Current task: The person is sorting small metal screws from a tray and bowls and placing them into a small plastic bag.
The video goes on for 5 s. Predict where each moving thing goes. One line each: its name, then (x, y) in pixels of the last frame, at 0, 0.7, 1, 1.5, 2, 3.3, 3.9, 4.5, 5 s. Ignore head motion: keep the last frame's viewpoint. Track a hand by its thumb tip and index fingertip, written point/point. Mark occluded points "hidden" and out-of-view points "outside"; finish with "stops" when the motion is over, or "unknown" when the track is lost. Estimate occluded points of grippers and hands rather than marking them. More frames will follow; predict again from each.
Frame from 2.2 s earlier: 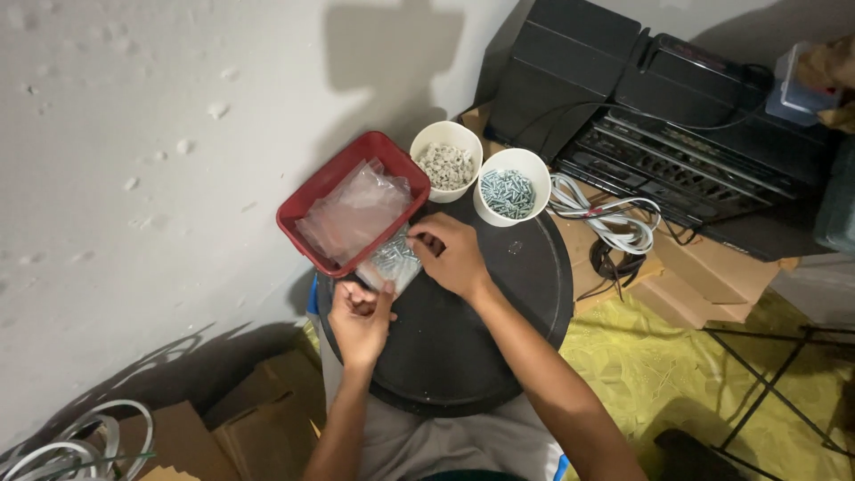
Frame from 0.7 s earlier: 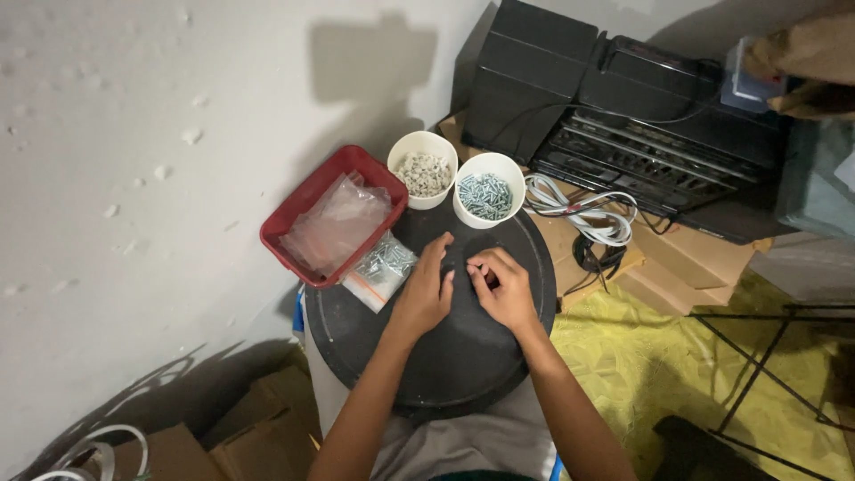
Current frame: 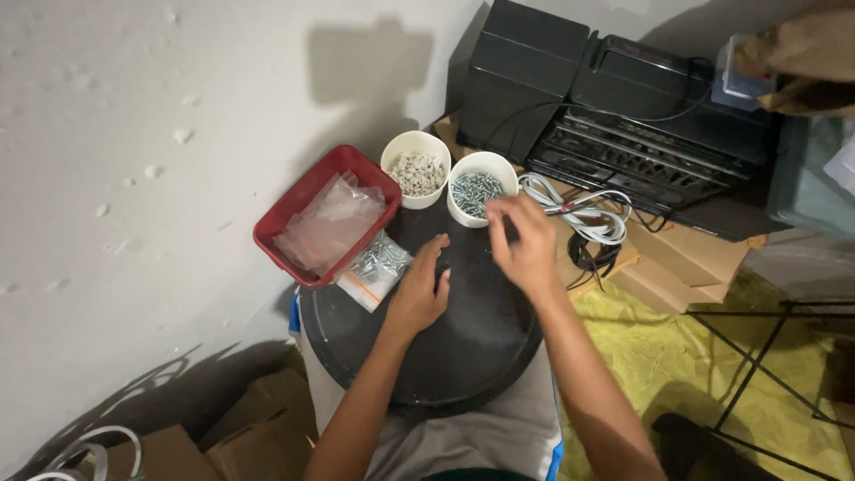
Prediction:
right hand: (489, 210)/(483, 207) (460, 202)/(457, 197) (473, 196)/(466, 185) (465, 209)/(457, 192) (465, 209)/(456, 195) (456, 200)/(463, 187) (461, 200)/(457, 190) (458, 205)/(451, 192) (457, 194)/(453, 189)

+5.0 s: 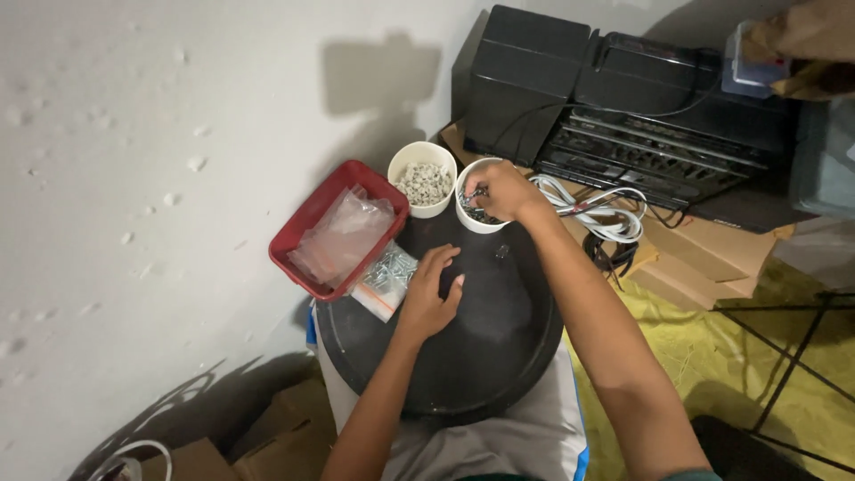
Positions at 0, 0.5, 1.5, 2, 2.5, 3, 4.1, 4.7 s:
handful of small metal screws: (477, 194) (486, 186) (487, 186) (491, 183) (483, 212) (493, 250) stops
right hand: (466, 200)/(461, 194) (478, 197)/(469, 191) (482, 191)/(471, 184) (486, 187)/(478, 177) (475, 216)/(468, 201) (485, 248)/(479, 242) (526, 239)/(522, 232) (550, 236)/(530, 237)

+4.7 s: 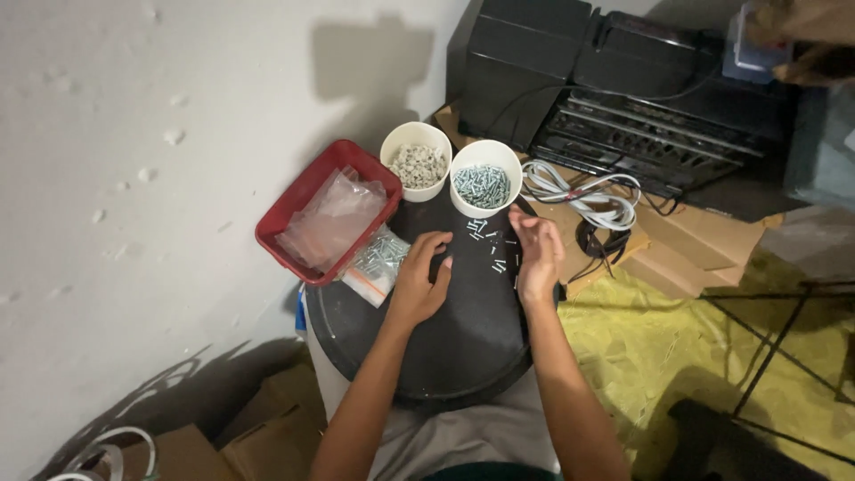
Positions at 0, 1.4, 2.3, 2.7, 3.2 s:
left hand: (446, 258)/(450, 237) (448, 265)/(452, 242) (443, 261)/(450, 240) (440, 256)/(450, 238) (438, 273)/(450, 236)
right hand: (546, 223)/(525, 224) (522, 287)/(520, 284) (477, 297)/(471, 301) (487, 281)/(485, 281) (497, 272)/(496, 272)

